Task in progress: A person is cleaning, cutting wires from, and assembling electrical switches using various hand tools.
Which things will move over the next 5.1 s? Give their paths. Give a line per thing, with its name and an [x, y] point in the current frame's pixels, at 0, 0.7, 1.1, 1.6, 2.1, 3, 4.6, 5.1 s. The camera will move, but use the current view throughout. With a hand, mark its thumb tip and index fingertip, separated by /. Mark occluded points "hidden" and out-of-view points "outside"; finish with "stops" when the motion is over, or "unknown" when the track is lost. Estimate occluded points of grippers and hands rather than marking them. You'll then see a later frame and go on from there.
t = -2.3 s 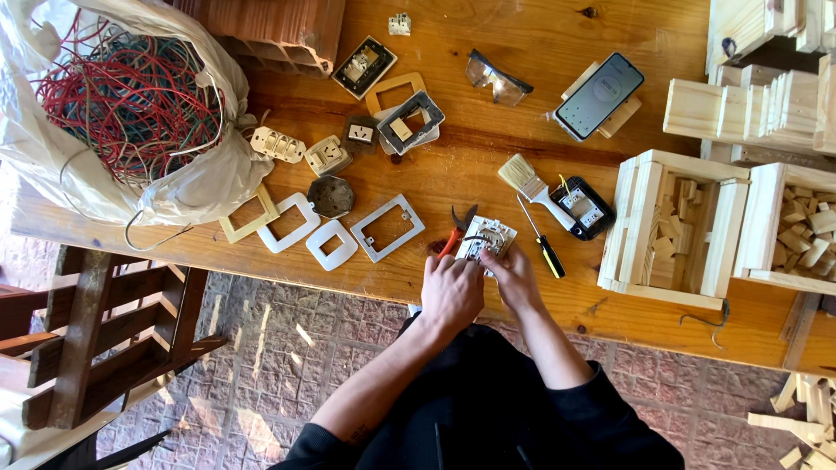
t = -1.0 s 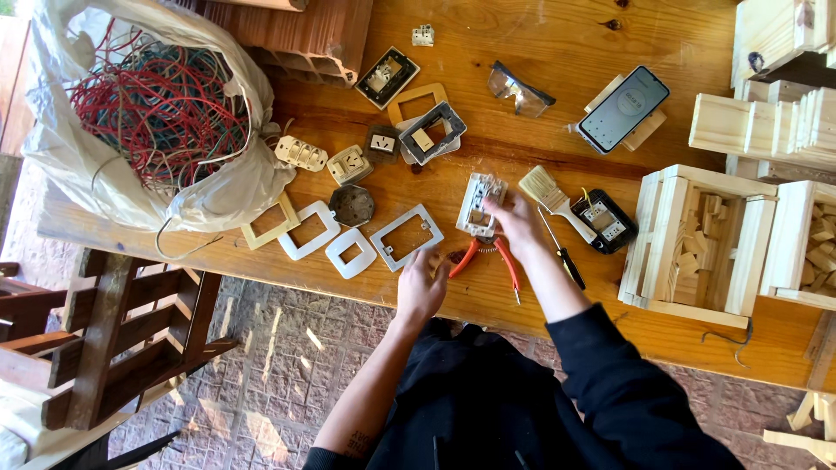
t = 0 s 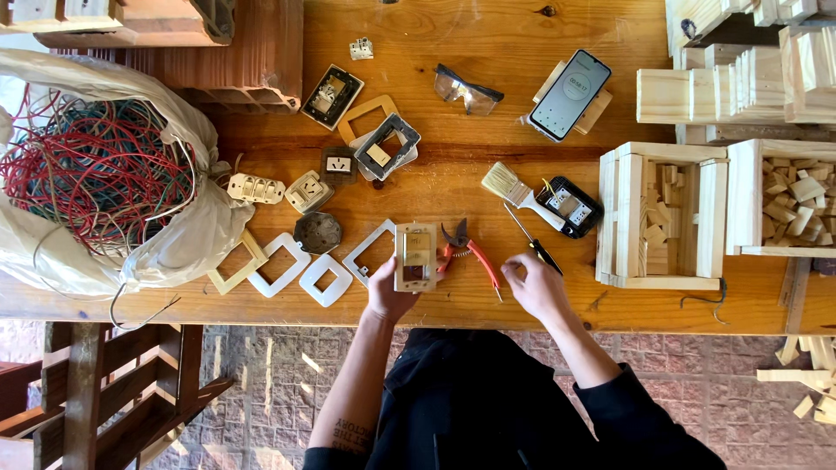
white electrical switch module: [415, 257] [415, 278] [417, 274] [430, 273] [433, 264] [436, 239] [426, 243] [426, 243]
white-handled paintbrush: [521, 196] [521, 199] [521, 191] [497, 241] [512, 236] [479, 264] [463, 242] [482, 234]
left hand: [395, 258]/[417, 236] [385, 279]/[428, 254] [387, 268]/[429, 254] [408, 259]/[440, 253] [432, 259]/[427, 242] [446, 256]/[420, 229] outside unknown
right hand: [500, 273]/[503, 267] [539, 236]/[550, 225] [539, 226]/[551, 217] [553, 262]/[543, 248] [557, 264]/[551, 244] [518, 276]/[517, 260] [494, 234]/[491, 223] [513, 221]/[508, 213]

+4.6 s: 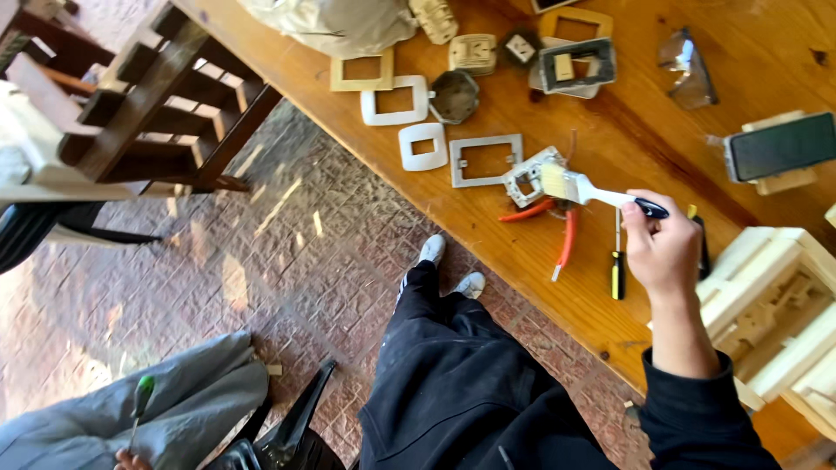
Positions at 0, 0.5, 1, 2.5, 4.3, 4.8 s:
white electrical switch module: [533, 178] [533, 178] [533, 178] [541, 173] [594, 184] [595, 218]
white-handled paintbrush: [590, 192] [609, 201] [632, 191] [664, 140] stops
long screwdriver with green and black handle: [138, 410] [187, 356] [237, 300] [696, 229] hidden hidden
right hand: [630, 204]/[633, 193] [653, 208]/[653, 198] [697, 199]/[684, 197] [745, 237]/[753, 243] unknown

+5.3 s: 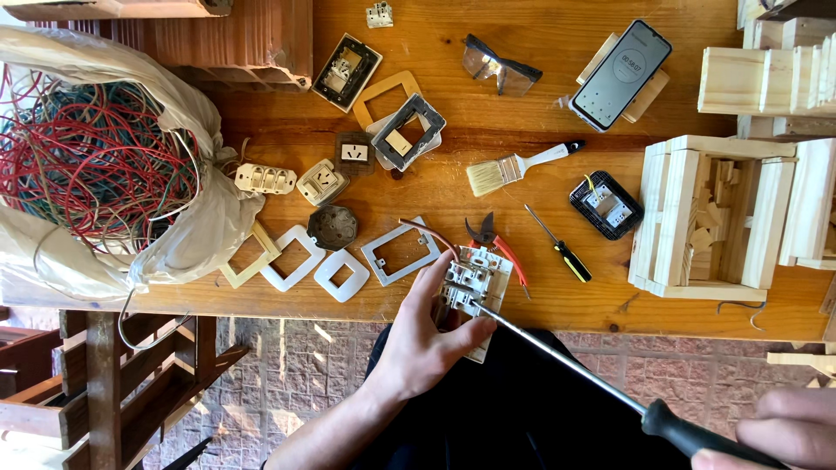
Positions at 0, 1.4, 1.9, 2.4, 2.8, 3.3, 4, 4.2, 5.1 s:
white electrical switch module: [478, 290] [479, 291] [496, 298] [500, 306] [449, 257] [467, 285] [476, 287] [476, 286] [480, 301]
long screwdriver with green and black handle: [656, 418] [682, 417] [698, 442] [684, 461] [626, 324] [659, 340] [665, 382] [664, 387] [658, 421]
left hand: [493, 323]/[461, 253] [495, 332]/[464, 243] [512, 338]/[487, 255] [514, 344]/[490, 258] [468, 285]/[431, 220] [477, 316]/[459, 241] [488, 314]/[464, 247] [489, 315]/[466, 250] [489, 332]/[474, 258]
right hand: outside/[690, 448] [736, 466]/[743, 448] [741, 457]/outside [747, 465]/outside [734, 360]/[681, 321] [757, 379]/[768, 355] [795, 439]/[745, 391] [789, 449]/[745, 396] outside/[696, 445]

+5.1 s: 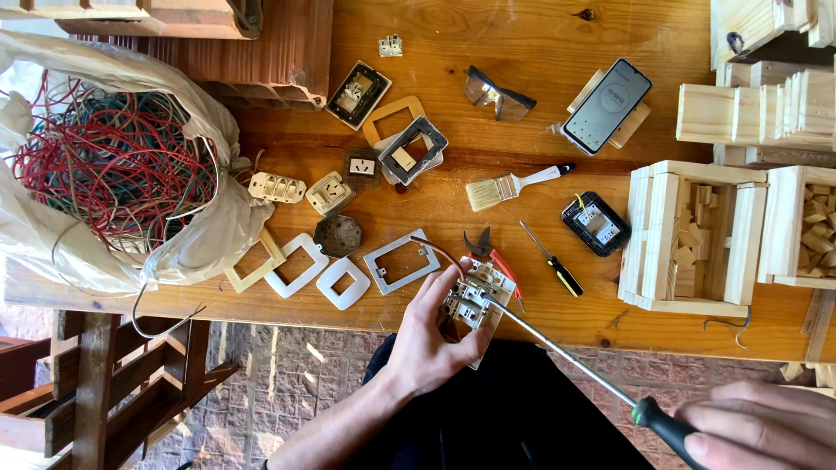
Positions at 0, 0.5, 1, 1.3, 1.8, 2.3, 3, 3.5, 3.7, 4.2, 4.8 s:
white electrical switch module: [478, 302] [477, 301] [476, 296] [468, 286] [455, 267] [465, 280] [478, 284] [477, 287] [476, 286] [471, 289] [469, 288]
long screwdriver with green and black handle: [644, 411] [649, 405] [635, 417] [618, 401] [628, 334] [607, 342] [605, 341] [604, 357] [604, 365] [591, 393] [585, 366]
left hand: [487, 330]/[473, 262] [488, 330]/[474, 262] [487, 326]/[471, 259] [484, 317]/[464, 253] [464, 292]/[447, 236] [473, 298]/[456, 245] [491, 309]/[472, 252] [490, 309]/[467, 254] [489, 308]/[466, 253] [483, 316]/[459, 258] [475, 312]/[467, 256]
right hand: [698, 469]/[678, 431] [698, 454]/[679, 392] outside/[624, 401] outside/[665, 468] [660, 398]/[668, 389] [662, 376]/[649, 360] [652, 359]/[635, 354] [629, 405]/[616, 390] [632, 429]/[616, 407] [619, 437]/[594, 428] [608, 427]/[645, 387]

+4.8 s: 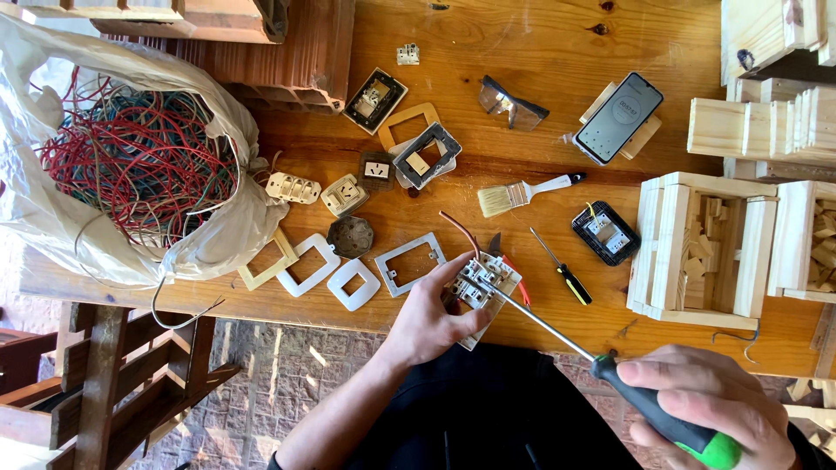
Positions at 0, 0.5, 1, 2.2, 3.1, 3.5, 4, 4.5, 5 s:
white electrical switch module: [485, 289] [497, 301] [500, 301] [487, 258] [449, 275] [479, 272] [518, 281] [567, 308] [532, 320]
long screwdriver with green and black handle: [602, 367] [603, 409] [598, 421] [550, 253] [704, 235] [628, 267] [656, 303] [620, 316] [762, 384]
left hand: [490, 312]/[482, 257] [509, 328]/[498, 268] [510, 328]/[496, 263] [490, 288]/[478, 235] [460, 295]/[441, 253] [488, 296]/[469, 248] [533, 301]/[509, 257] [527, 290]/[541, 264] [513, 293]/[537, 284]
right hand: [624, 428]/[664, 387] outside outside/[590, 454] [522, 257]/[527, 233] [678, 206]/[670, 213] [608, 252]/[605, 269] [626, 284]/[624, 290] [590, 300]/[584, 308] outside

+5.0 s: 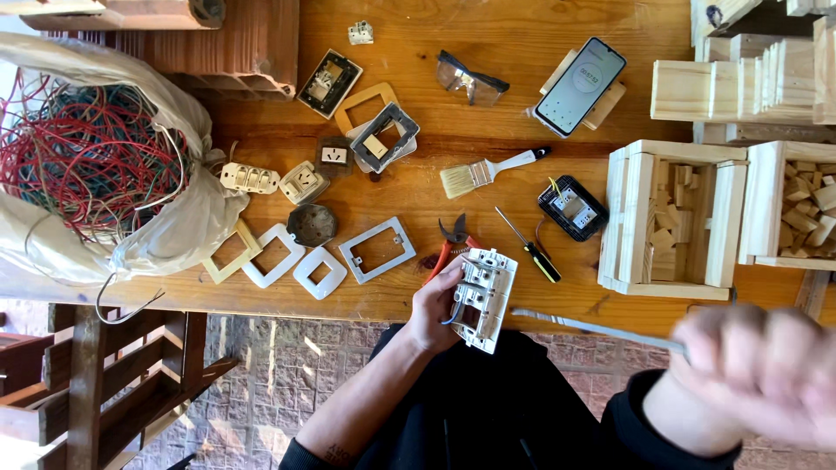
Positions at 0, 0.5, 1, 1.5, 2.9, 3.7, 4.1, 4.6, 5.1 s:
white electrical switch module: [482, 298] [483, 301] [466, 302] [478, 311] [449, 275] [449, 273] [439, 260] [439, 258] [431, 246]
long screwdriver with green and black handle: [682, 349] [607, 393] [576, 383] [536, 386] [542, 344] [531, 326] [522, 287] [522, 290] [539, 272]
left hand: [461, 271]/[487, 261] [459, 280]/[482, 269] [451, 278]/[472, 277] [469, 286]/[478, 293] [436, 251]/[451, 255] [441, 251]/[447, 257] [431, 240]/[435, 243] [434, 239]/[432, 237] [427, 233]/[422, 224]
right hand: [803, 397]/[780, 399] [728, 466]/outside [611, 449]/[634, 394] [551, 444]/[558, 404] [561, 401]/[577, 373] [562, 383]/[544, 370] [569, 320]/[550, 266] [557, 317]/[539, 295] [581, 294]/[549, 280]

